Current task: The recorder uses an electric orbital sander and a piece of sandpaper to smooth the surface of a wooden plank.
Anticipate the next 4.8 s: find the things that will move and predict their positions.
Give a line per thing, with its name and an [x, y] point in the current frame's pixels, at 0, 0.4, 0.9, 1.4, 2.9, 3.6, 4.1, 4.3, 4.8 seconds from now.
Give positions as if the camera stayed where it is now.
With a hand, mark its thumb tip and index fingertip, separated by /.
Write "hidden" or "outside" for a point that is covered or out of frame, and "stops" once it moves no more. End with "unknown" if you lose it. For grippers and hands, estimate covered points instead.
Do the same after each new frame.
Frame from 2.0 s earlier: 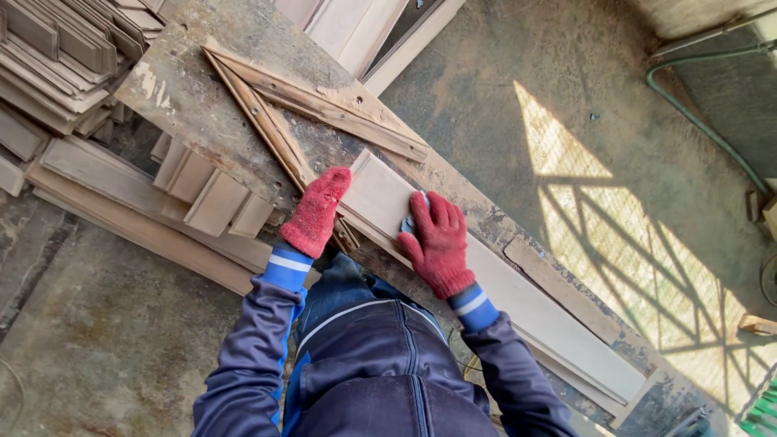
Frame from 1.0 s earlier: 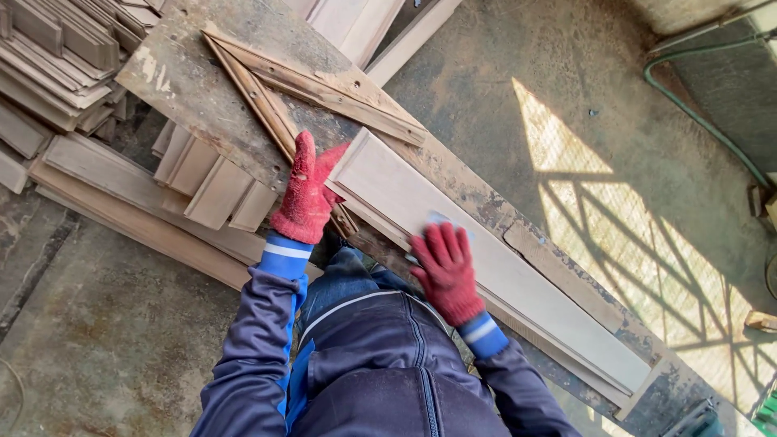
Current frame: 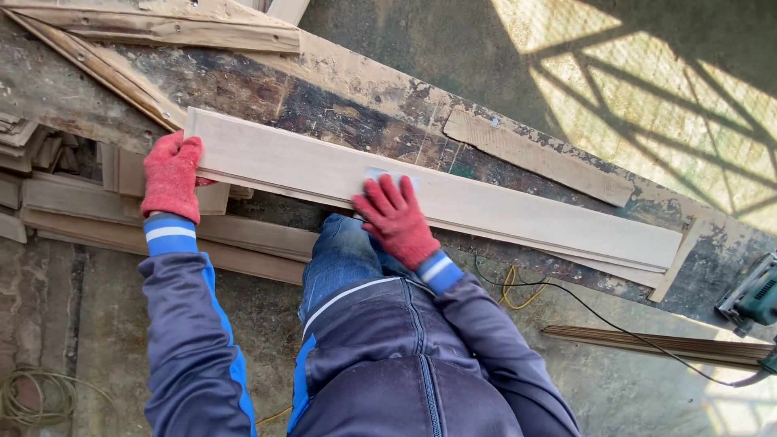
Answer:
long pale wooden plank: [439, 203] [432, 195] [436, 187] [431, 184] [443, 182] [478, 201] [479, 200] [483, 201] [490, 201]
blue-grey piece of sandpaper: [386, 188] [456, 197] [479, 188] [453, 173] [519, 212] [553, 226] [544, 226] [618, 239] [623, 241]
left hand: [194, 140]/[191, 133] [201, 130]/[174, 119] [354, 133]/[343, 101] [357, 133]/[345, 98] [493, 183]/[490, 157] [491, 192]/[485, 169] stops
right hand: [367, 224]/[358, 192] [432, 226]/[435, 201] [450, 206]/[467, 179] [423, 193]/[436, 168] [497, 242]/[495, 218] [532, 253]/[529, 230] [525, 254]/[523, 230] [588, 260]/[589, 238] [594, 259]/[597, 238]

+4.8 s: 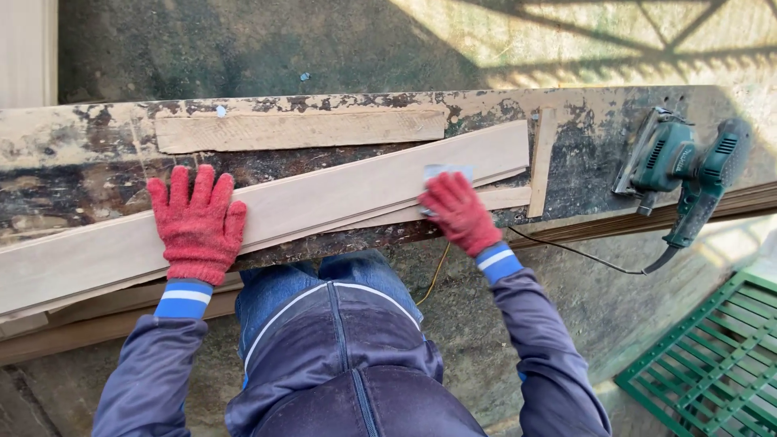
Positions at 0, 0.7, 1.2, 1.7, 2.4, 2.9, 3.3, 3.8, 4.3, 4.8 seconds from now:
long pale wooden plank: [249, 216] [251, 217] [247, 219] [238, 222] [188, 228] [169, 234] [133, 238] [125, 238] [165, 231] [234, 217]
blue-grey piece of sandpaper: [446, 185] [539, 173] [363, 182] [394, 163] [296, 217] [259, 228] [178, 239] [152, 246] [337, 193] [392, 176]
left hand: [242, 203]/[229, 178] [240, 202]/[227, 177] [240, 204]/[226, 178] [240, 203]/[225, 178] [233, 203]/[218, 176] [95, 210]/[67, 183] [72, 214]/[56, 182] [72, 216]/[56, 186] [109, 201]/[75, 169] [237, 175]/[223, 186]
right hand: [424, 217]/[416, 193] [509, 189]/[515, 168] [342, 215]/[340, 195] [368, 184]/[388, 147] [301, 231]/[291, 204] [257, 241]/[242, 219] [180, 255]/[165, 227] [158, 259]/[139, 230] [327, 209]/[326, 175] [379, 198]/[382, 158]

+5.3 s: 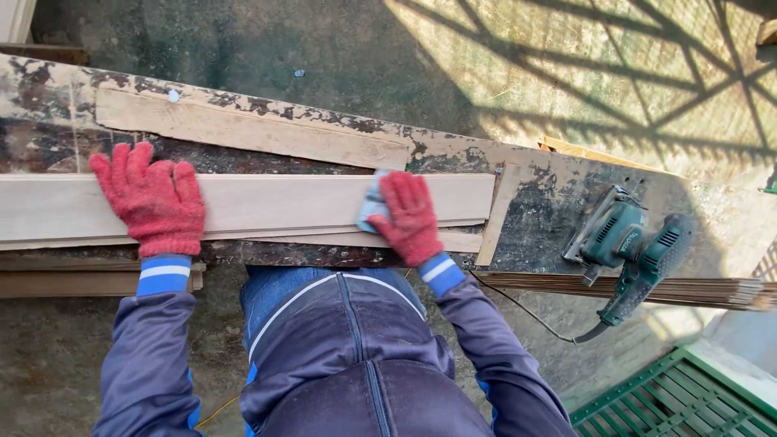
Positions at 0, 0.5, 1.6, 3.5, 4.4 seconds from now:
long pale wooden plank: [209, 205] [210, 208] [218, 205] [176, 208] [199, 211]
blue-grey piece of sandpaper: [382, 200] [394, 196] [394, 211] [451, 221] [415, 192]
left hand: [185, 161]/[173, 169] [184, 162]/[172, 173] [185, 159]/[177, 164] [189, 168]/[173, 168] [227, 180]/[211, 154]
right hand: [366, 216]/[383, 177] [383, 205]/[405, 171] [381, 225]/[394, 188] [441, 219]/[467, 207] [393, 200]/[428, 171]

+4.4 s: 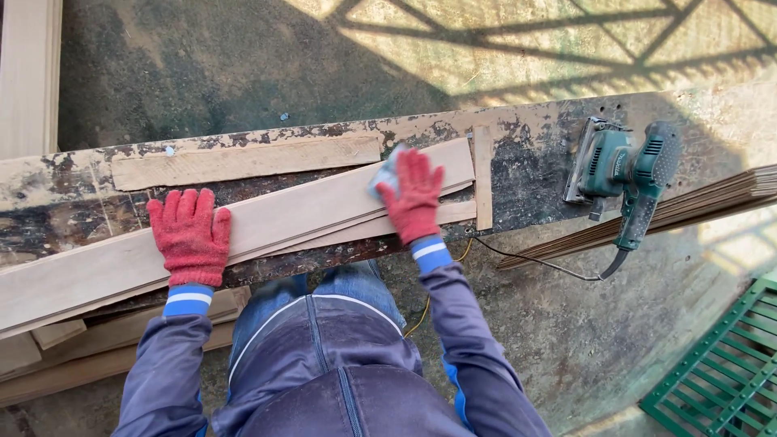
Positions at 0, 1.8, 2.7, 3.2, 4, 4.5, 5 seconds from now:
long pale wooden plank: [212, 239] [298, 322] [209, 377] [111, 409] [112, 364] [147, 335] [132, 333]
blue-grey piece of sandpaper: [393, 175] hidden [514, 194] stops
left hand: [229, 207]/[211, 189] [193, 401]/[187, 405] outside outside outside [119, 373]/[130, 372] [156, 411]/[157, 412]
right hand: [375, 186]/[400, 153] outside/[320, 434] outside/[294, 415] outside [186, 386]/[212, 377] [234, 325]/[248, 320] [235, 386]/[246, 381]

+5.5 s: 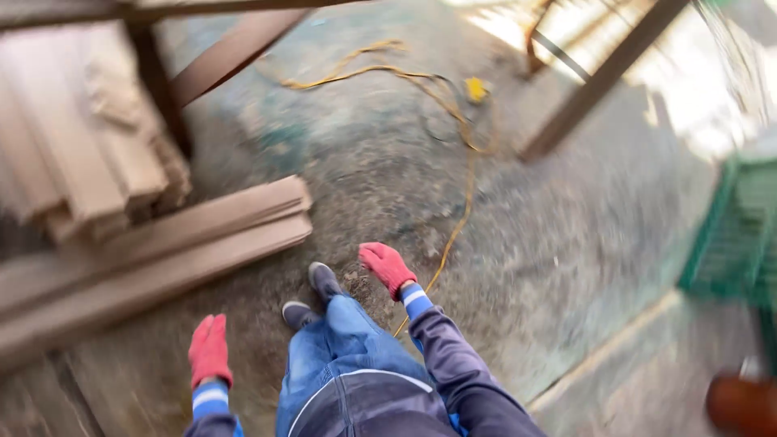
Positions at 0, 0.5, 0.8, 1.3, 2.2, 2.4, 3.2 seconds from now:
long pale wooden plank: hidden hidden hidden hidden outside outside [764, 51]
left hand: [220, 322]/[210, 319] [439, 230]/[434, 224] [584, 228]/[575, 208] [627, 118]/[607, 111] outside outside [733, 2]/outside
right hand: [364, 255]/[360, 251] [559, 289]/[558, 279] [620, 308]/[621, 303] [650, 245]/[646, 248] outside outside outside

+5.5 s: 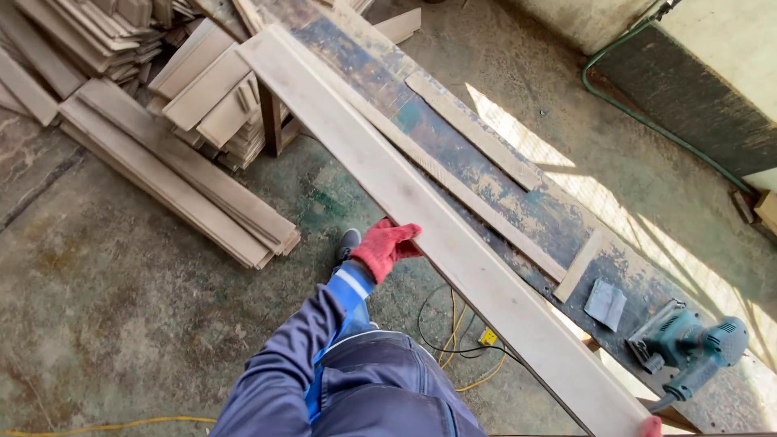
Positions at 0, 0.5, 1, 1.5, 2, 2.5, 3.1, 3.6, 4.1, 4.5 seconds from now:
long pale wooden plank: [443, 237] [435, 177] [421, 142] [409, 150] [422, 155] [408, 168] [389, 125] stops
teal electric orbital sander: [688, 346] [688, 346] [688, 346] [688, 346] [688, 346] [691, 339] [681, 370] [550, 241] [428, 116] [410, 104]
left hand: [416, 229]/[406, 221] [417, 152]/[409, 157] [427, 110]/[421, 111] [458, 132]/[450, 109] [471, 141]/[465, 115] [476, 155]/[468, 142] [453, 175]/[449, 160] [443, 189]/[443, 191] [442, 110]/[434, 137] [444, 80]/[441, 105]

